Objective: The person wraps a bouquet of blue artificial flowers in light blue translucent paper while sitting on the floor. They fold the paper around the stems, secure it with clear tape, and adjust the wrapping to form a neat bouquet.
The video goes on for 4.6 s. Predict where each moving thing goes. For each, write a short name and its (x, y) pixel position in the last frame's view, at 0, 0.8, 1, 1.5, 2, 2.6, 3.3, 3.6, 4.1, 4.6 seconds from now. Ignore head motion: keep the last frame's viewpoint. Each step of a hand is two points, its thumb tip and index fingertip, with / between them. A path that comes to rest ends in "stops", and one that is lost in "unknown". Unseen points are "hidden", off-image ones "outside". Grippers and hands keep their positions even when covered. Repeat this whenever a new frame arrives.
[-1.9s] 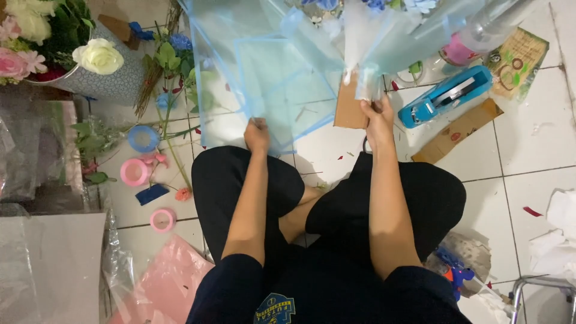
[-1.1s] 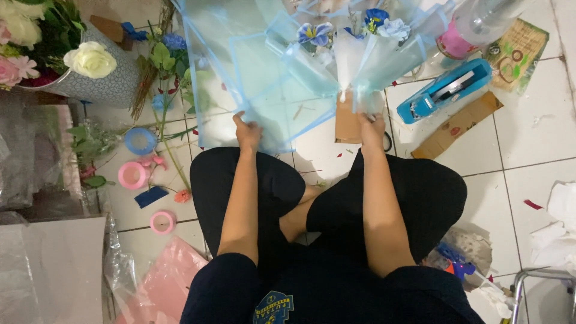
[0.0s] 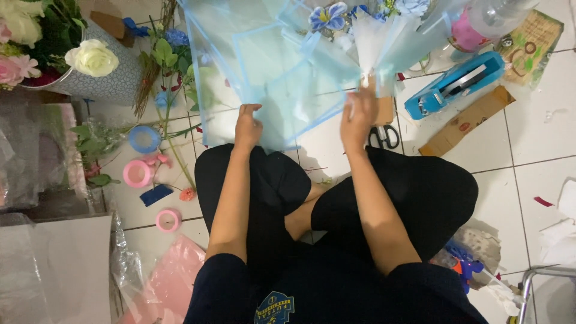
small translucent light blue wrapping sheet: (292, 106) (291, 108) (292, 102) (297, 113) (296, 110) (303, 114) stops
left hand: (257, 123)/(260, 107) (254, 110)/(258, 104) (241, 108)/(246, 105) (252, 121)/(252, 111) (261, 131)/(262, 118) (292, 127)/(294, 115) (279, 131)/(281, 120) (290, 129)/(293, 119) (291, 122)/(295, 115) (295, 121)/(298, 115)
right hand: (346, 100)/(346, 94) (331, 112)/(335, 109) (348, 104)/(352, 96) (342, 116)/(338, 107) (332, 126)/(333, 113) (317, 124)/(316, 114) (328, 129)/(330, 109) (317, 126)/(315, 110) (313, 127)/(312, 115) (311, 126)/(310, 115)

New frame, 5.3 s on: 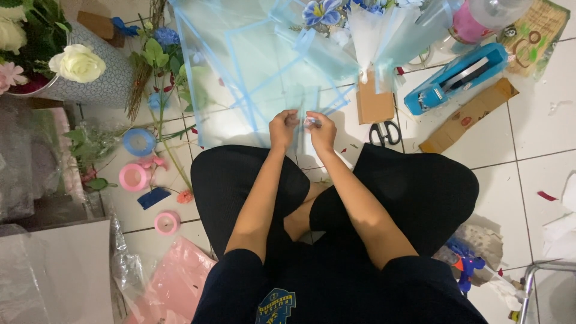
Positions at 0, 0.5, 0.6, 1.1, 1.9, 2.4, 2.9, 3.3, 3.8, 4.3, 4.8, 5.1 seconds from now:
left hand: (293, 121)/(295, 112) (294, 121)/(294, 110) (294, 121)/(294, 110) (294, 123)/(295, 108) (302, 140)/(304, 103) (305, 141)/(304, 102) (306, 136)/(303, 100) (307, 140)/(305, 100) stops
right hand: (310, 124)/(306, 112) (311, 123)/(306, 111) (311, 123)/(306, 112) (307, 125)/(309, 113) (305, 126)/(308, 111) (314, 125)/(309, 111) (309, 125)/(309, 105) (308, 125)/(306, 106) (308, 126)/(306, 106) (307, 126)/(306, 107) (309, 125)/(307, 106) (433, 94)/(459, 94)

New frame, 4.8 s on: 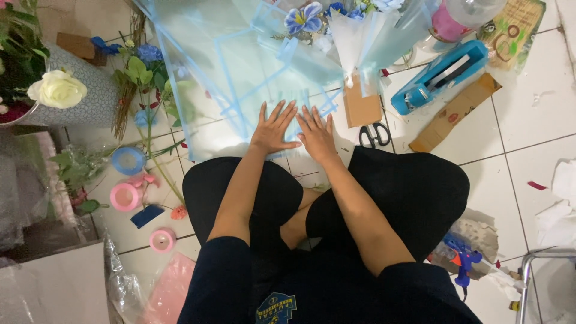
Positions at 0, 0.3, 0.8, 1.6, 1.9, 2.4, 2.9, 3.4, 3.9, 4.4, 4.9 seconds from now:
right hand: (299, 132)/(296, 113) (420, 95)/(445, 93) (426, 89)/(429, 90) (380, 98)/(376, 97) (300, 134)/(294, 117) (298, 136)/(303, 121) (331, 122)/(336, 126) (364, 115)/(378, 112) (360, 129)/(380, 118) (293, 132)/(305, 132) (294, 133)/(302, 139)

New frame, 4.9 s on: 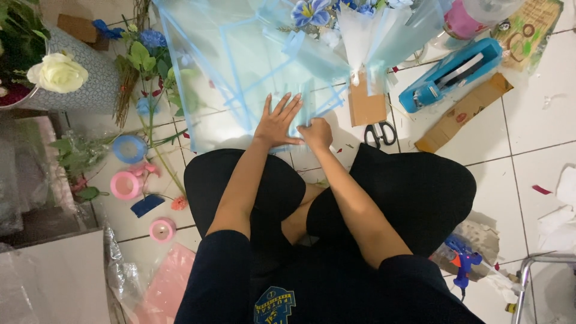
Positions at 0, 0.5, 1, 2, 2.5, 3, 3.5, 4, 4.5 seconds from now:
bouquet of blue flowers in light blue wrap: (357, 36) (357, 36) (357, 36) (362, 40) (306, 64) (294, 67) stops
small translucent light blue wrapping sheet: (301, 111) (302, 109) (306, 95) (312, 110) (288, 112) (291, 99) (299, 105) (306, 110) (281, 118)
left hand: (305, 144)/(303, 102) (306, 142)/(304, 102) (315, 108)/(302, 107) (300, 114)/(298, 116) (282, 108)/(279, 113) (293, 125)/(287, 124) (290, 123)/(292, 124) (284, 123)/(266, 114) (290, 139)/(292, 128)
right hand: (299, 128)/(307, 135) (302, 126)/(305, 133) (316, 112)/(318, 118) (353, 115)/(388, 82) (291, 153)/(325, 116) (306, 133)/(283, 103) (304, 134)/(314, 132) (308, 130)/(314, 133) (288, 145)/(293, 146)

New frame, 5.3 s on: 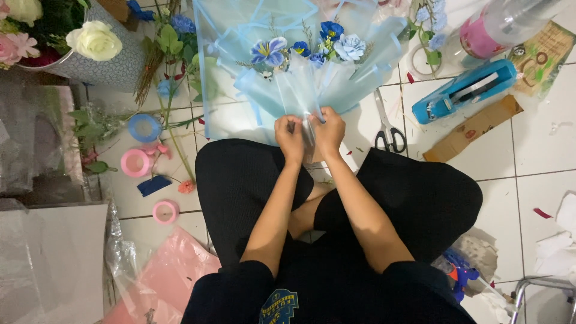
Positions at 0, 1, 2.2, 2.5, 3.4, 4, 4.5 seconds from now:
left hand: (297, 122)/(298, 123) (305, 117)/(298, 114) (302, 116)/(295, 113) (302, 116)/(294, 113) (297, 115)/(293, 112) (293, 113)/(292, 118) (292, 112)/(292, 110)
right hand: (311, 117)/(316, 114) (308, 112)/(313, 115) (320, 110)/(319, 106) (319, 108)/(319, 106) (300, 125)/(303, 111) (296, 125)/(299, 108) (300, 124)/(299, 107)

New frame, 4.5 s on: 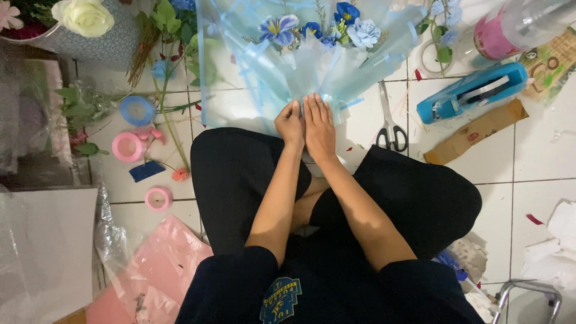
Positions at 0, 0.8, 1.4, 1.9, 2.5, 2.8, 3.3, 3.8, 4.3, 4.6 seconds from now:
bouquet of blue flowers in light blue wrap: (316, 48) (318, 47) (322, 46) (324, 45) (326, 44) (328, 43) (335, 42) (347, 46) (353, 49) (353, 49)
small translucent light blue wrapping sheet: (306, 83) (307, 83) (309, 82) (309, 81) (310, 80) (312, 79) (318, 78) (326, 79) stops
left hand: (296, 102)/(296, 100) (302, 101)/(300, 100) (301, 98)/(301, 100) (300, 97)/(298, 98) (304, 98)/(302, 99) (304, 97)/(304, 97) (308, 94)/(308, 95) (312, 92)/(311, 97) (317, 94)/(315, 98) (321, 96)/(315, 104)
right hand: (304, 115)/(305, 97) (308, 116)/(304, 99) (302, 117)/(305, 96) (303, 119)/(305, 97) (304, 115)/(307, 96) (307, 114)/(309, 95) (316, 115)/(313, 96) (317, 115)/(325, 98) stops

